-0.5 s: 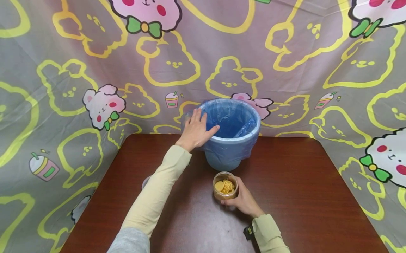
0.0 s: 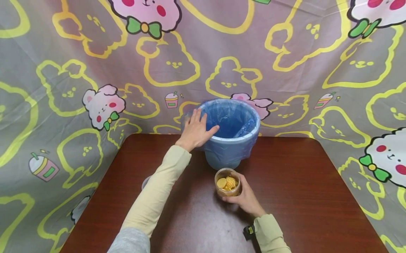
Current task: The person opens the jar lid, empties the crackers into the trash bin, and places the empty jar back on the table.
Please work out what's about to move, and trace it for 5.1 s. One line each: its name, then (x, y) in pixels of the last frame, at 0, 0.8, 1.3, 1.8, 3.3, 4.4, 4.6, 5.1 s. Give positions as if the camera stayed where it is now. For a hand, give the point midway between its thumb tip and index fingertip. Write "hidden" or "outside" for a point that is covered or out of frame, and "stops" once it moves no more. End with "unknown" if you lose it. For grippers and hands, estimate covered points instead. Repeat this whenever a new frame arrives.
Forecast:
clear plastic jar: (228, 184) (232, 182) (237, 177) (244, 173) (267, 151) (270, 133) (270, 131) (267, 127)
bunch of round yellow crackers: (227, 185) (232, 183) (237, 179) (244, 175) (265, 155) (271, 138) (271, 136) (271, 132)
right hand: (227, 186) (231, 184) (235, 180) (244, 175) (266, 154) (270, 137) (270, 135) (269, 130)

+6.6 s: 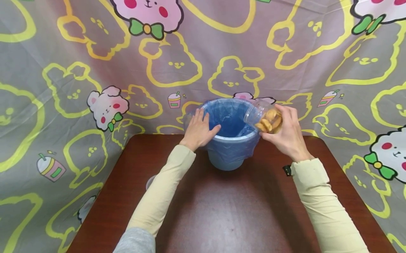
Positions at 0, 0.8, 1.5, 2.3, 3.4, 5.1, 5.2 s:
clear plastic jar: (263, 117) (260, 117) (258, 117) (258, 117) (257, 118) (253, 116) (253, 116)
bunch of round yellow crackers: (269, 121) (265, 121) (263, 122) (256, 122) (259, 123) (255, 121) (255, 121)
right hand: (269, 119) (266, 119) (264, 119) (264, 118) (263, 118) (257, 117) (257, 117)

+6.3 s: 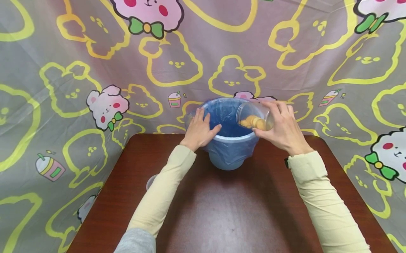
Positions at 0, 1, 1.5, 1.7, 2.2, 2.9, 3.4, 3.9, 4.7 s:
right hand: (257, 117) (256, 117) (254, 117) (253, 117) (252, 118) (248, 116) (249, 115) (249, 115) (253, 117)

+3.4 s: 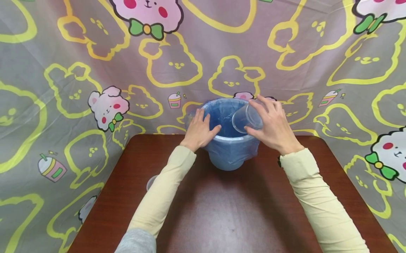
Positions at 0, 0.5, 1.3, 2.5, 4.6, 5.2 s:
clear plastic jar: (247, 118) (248, 118) (250, 119) (262, 122) (273, 131) (273, 132)
right hand: (248, 115) (249, 116) (253, 117) (267, 124) (277, 133) (275, 135)

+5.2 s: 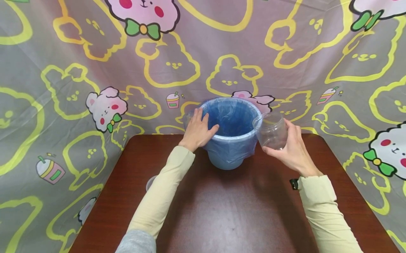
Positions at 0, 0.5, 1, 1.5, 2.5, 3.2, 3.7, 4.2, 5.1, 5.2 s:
clear plastic jar: (271, 131) (269, 133) (266, 134) (264, 136) (255, 143) (248, 151) (246, 157) (243, 163) (242, 169) (241, 170)
right hand: (273, 133) (271, 136) (268, 138) (265, 140) (256, 148) (249, 154) (245, 160) (241, 166) (241, 172) (240, 173)

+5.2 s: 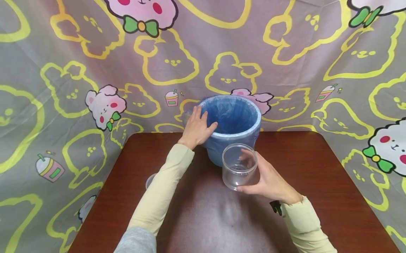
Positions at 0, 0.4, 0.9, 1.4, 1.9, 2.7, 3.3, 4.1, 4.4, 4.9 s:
clear plastic jar: (240, 167) (238, 170) (237, 174) (235, 180) (234, 187) (232, 196) (232, 199) (231, 202) stops
right hand: (239, 170) (237, 173) (236, 178) (235, 183) (233, 191) (233, 200) (233, 203) (233, 205) stops

